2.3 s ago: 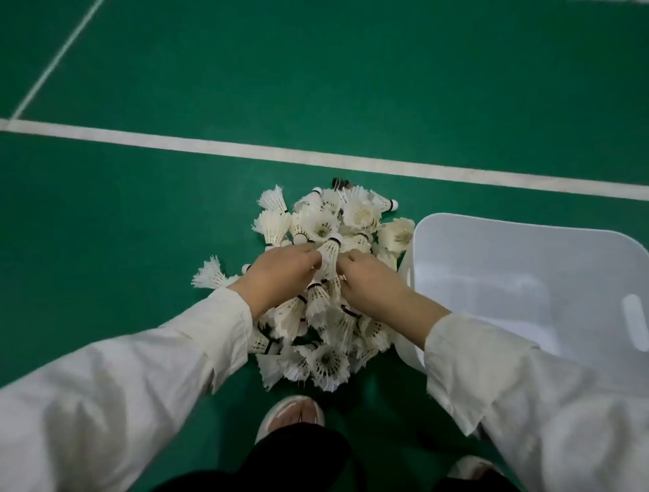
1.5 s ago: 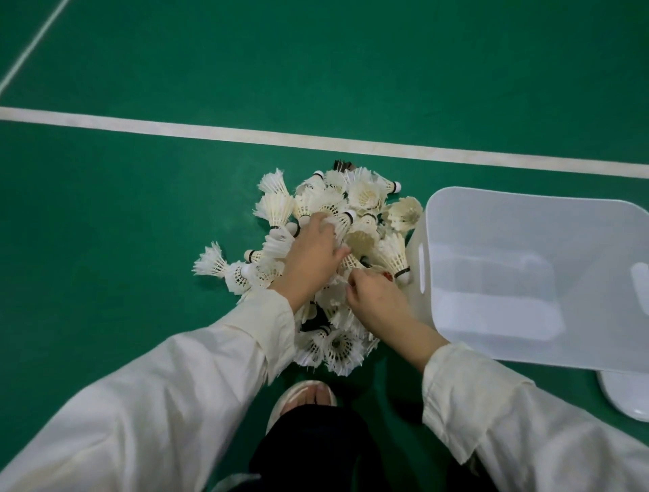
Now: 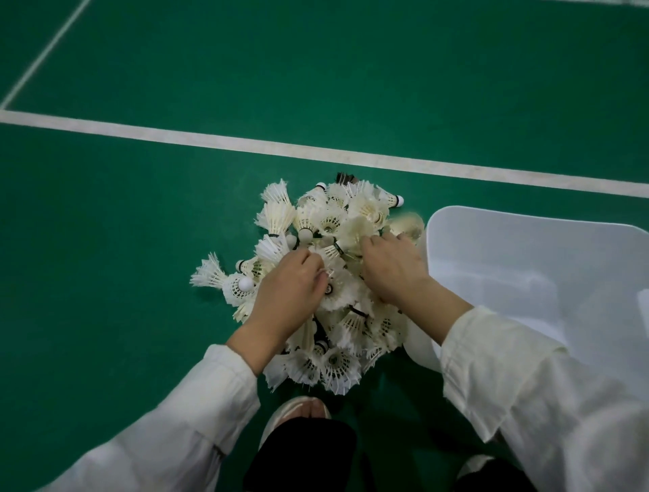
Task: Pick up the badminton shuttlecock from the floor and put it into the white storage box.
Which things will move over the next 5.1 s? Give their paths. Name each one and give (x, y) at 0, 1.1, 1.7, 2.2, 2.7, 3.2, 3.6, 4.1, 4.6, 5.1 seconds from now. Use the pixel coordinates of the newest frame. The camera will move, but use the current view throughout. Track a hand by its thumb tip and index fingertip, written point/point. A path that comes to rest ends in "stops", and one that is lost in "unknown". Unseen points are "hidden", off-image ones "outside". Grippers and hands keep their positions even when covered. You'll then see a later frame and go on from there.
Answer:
cream feather shuttlecock: (354, 235) (474, 267) (435, 266) stops
white feather shuttlecock: (343, 290) (497, 323) (483, 348) (497, 295) (464, 264) stops
white feather shuttlecock: hidden hidden (434, 299) (443, 296) (463, 292) (441, 292) (443, 295) (482, 327) stops
white feather shuttlecock: hidden hidden hidden hidden hidden (345, 260) (345, 260) (333, 252) (333, 248) (330, 241)
left hand: (323, 268)/(319, 273) (507, 294)/(495, 293) (482, 331)/(472, 332) (481, 316)/(477, 290) (485, 305)/(486, 303) (417, 243)/(413, 247) (333, 274)/(332, 275) (335, 266)/(330, 237) (332, 248)/(320, 231) (322, 233)/(321, 214)
right hand: (366, 252)/(365, 238) (502, 273)/(484, 269) (497, 296)/(484, 292) (532, 297)/(523, 300) (506, 311)/(486, 283) (484, 295)/(479, 295) (467, 296)/(456, 284) (379, 309)/(364, 296) (387, 296)/(369, 280) (378, 277)/(368, 274)

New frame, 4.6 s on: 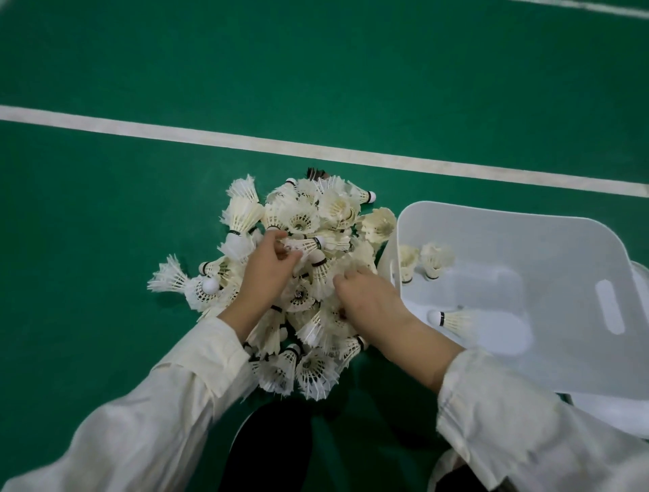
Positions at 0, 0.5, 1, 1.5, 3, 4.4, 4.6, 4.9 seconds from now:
white feather shuttlecock: (302, 246) (297, 239) (249, 254) (294, 220) (478, 311) (462, 288) (467, 286) (457, 273)
white feather shuttlecock: hidden (334, 266) (305, 264) (351, 246) (497, 279) stops
left hand: (301, 247)/(288, 229) (289, 231)/(287, 211) (249, 260)/(234, 239) (282, 220)/(272, 224) (499, 318)/(488, 290) (457, 267)/(457, 257) (391, 253)/(382, 252) (326, 277)/(318, 280)
right hand: (358, 296)/(340, 279) (349, 276)/(339, 273) (314, 269)/(309, 268) (359, 246)/(354, 245) (494, 313)/(500, 316) (478, 297)/(486, 295) (488, 285)/(489, 284) (477, 274)/(475, 263)

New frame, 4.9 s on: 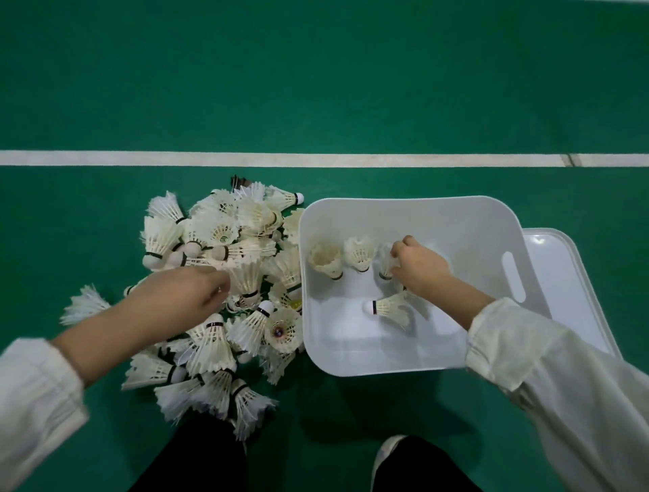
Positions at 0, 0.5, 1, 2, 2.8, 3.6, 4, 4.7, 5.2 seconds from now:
cream feather shuttlecock: hidden hidden (238, 277) (252, 254) (251, 250) (425, 234) (448, 273) (451, 254) (451, 254)
cream feather shuttlecock: hidden hidden hidden hidden (215, 268) (350, 246) (392, 306) (395, 306) (430, 270)
white feather shuttlecock: hidden hidden hidden hidden (193, 228) (363, 191) (398, 272) (395, 281) (393, 271)
left hand: (232, 288)/(228, 291) (207, 297)/(206, 298) (207, 360)/(205, 336) (218, 267)/(230, 239) (192, 245)/(200, 240) (375, 206)/(356, 209) (396, 279)/(385, 289) (398, 282)/(382, 290) (407, 280)/(391, 286)
right hand: (398, 261)/(397, 251) (258, 280)/(259, 280) (242, 288)/(237, 271) (260, 264)/(259, 263) (255, 258)/(256, 258) (435, 242)/(433, 245) (458, 282)/(455, 289) (421, 282)/(417, 276) (448, 264)/(441, 259)

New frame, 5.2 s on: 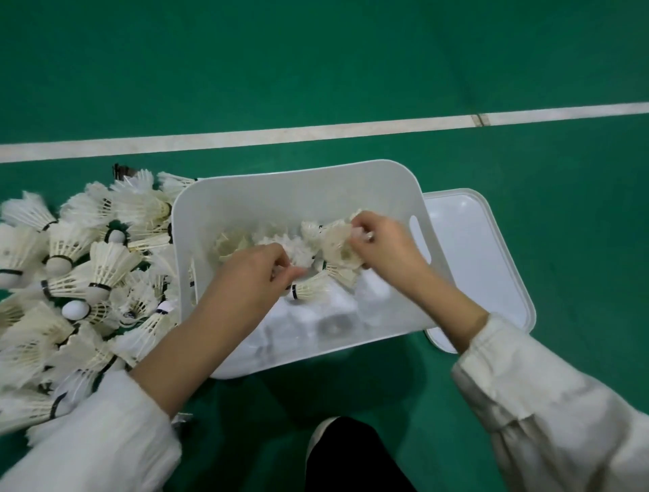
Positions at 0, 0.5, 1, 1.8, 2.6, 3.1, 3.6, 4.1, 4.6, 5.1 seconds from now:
cream feather shuttlecock: (341, 244) (295, 243) (278, 274) stops
white feather shuttlecock: (290, 252) (276, 266) (274, 266) (329, 242) stops
cream feather shuttlecock: hidden hidden hidden hidden hidden hidden (68, 272) (51, 282) (58, 298) (49, 281)
cream feather shuttlecock: (15, 255) (15, 255) (15, 255) (15, 255) (15, 255) (15, 255) (22, 245) outside outside outside
white shuttlecock with green dot inside: hidden hidden hidden hidden hidden hidden (3, 366) (3, 366) (3, 366) outside
left hand: (303, 259)/(288, 267) (275, 271)/(272, 273) (274, 271)/(270, 271) (275, 272)/(286, 259) (84, 318)/(88, 318) (45, 290)/(58, 282) outside outside outside outside
right hand: (352, 235)/(345, 231) (313, 243)/(306, 244) (313, 260)/(299, 256) (336, 248)/(338, 245) (149, 260)/(150, 257) (124, 264)/(116, 234) (78, 270)/(86, 271) (62, 283)/(69, 283) (70, 297)/(73, 298) (63, 284)/(68, 286)

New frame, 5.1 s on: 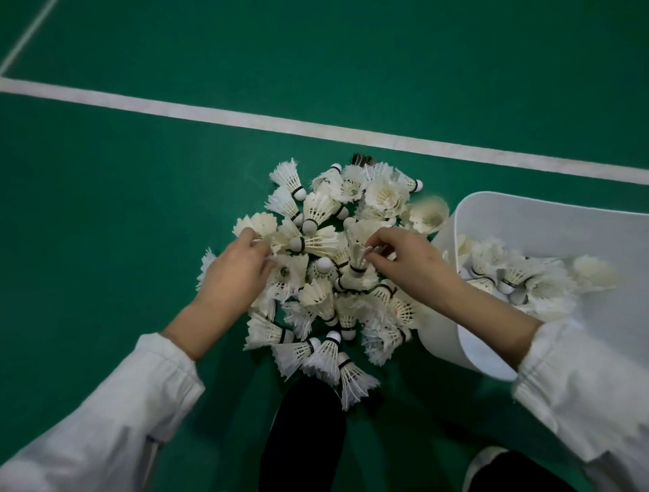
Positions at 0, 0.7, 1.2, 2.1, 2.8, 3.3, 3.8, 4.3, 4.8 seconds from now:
cream feather shuttlecock: (361, 243) (529, 296) (457, 279) (471, 288) stops
cream feather shuttlecock: (257, 228) (568, 175) (552, 182) (532, 231) (510, 248) (550, 274) (504, 282) (510, 283) (510, 283)
white shuttlecock with green dot inside: (285, 274) (593, 240) (578, 240) (568, 276) (450, 326) stops
white shuttlecock with red dot inside: (405, 311) (405, 311) (405, 311) (405, 311) (405, 311) (405, 311) (405, 311) (405, 311) (379, 296)
left hand: (276, 257)/(266, 255) (587, 209)/(550, 216) (578, 208)/(553, 214) (532, 238)/(564, 203) (514, 254)/(509, 251) (496, 244)/(499, 235) (372, 291)/(370, 293) (352, 288)/(348, 286) (361, 313)/(368, 288)
right hand: (366, 248)/(364, 250) (537, 305)/(529, 305) (464, 294)/(447, 279) (570, 292)/(562, 291) (513, 299)/(498, 288) (558, 292)/(557, 291) (507, 296)/(499, 291) (409, 275)/(403, 269) (411, 314)/(401, 301)

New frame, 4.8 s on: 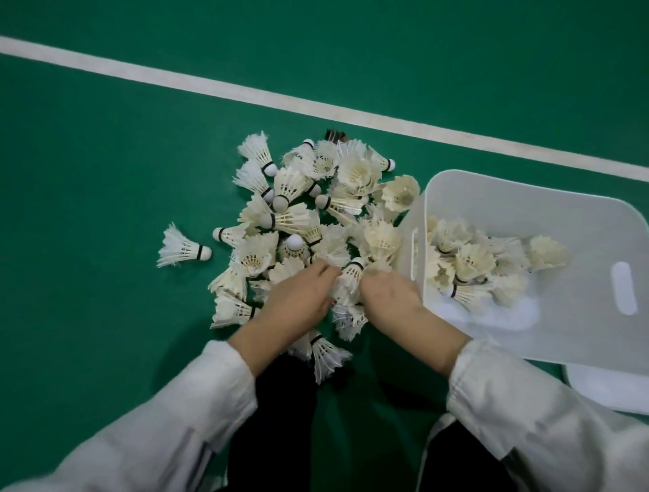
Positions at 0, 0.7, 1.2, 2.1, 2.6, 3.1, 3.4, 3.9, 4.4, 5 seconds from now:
white shuttlecock with red dot inside: (350, 273) (312, 252) (313, 262) (509, 277) (431, 286) (481, 295) stops
white shuttlecock with dark sticker inside: hidden (253, 307) (250, 294) (525, 253) (491, 270) (502, 269) (497, 275) (514, 287) (503, 314) (503, 314)
white feather shuttlecock: hidden hidden (237, 258) (525, 193) (491, 233) (493, 230) (495, 237) (493, 258) (489, 278) (514, 236)
left hand: (332, 291)/(340, 266) (239, 296)/(248, 250) (229, 278)/(240, 274) (527, 210)/(512, 208) (487, 240)/(478, 230) (495, 238)/(482, 231) (496, 248)/(481, 240) (491, 276)/(477, 274) (477, 306)/(469, 302) (450, 254)/(443, 250)
right hand: (380, 291)/(371, 280) (318, 260)/(315, 260) (319, 268)/(322, 269) (523, 288)/(513, 283) (452, 296)/(444, 300) (537, 266)/(539, 253) (487, 292)/(490, 281) (509, 298)/(521, 297) (506, 293)/(497, 274) (525, 246)/(521, 242)

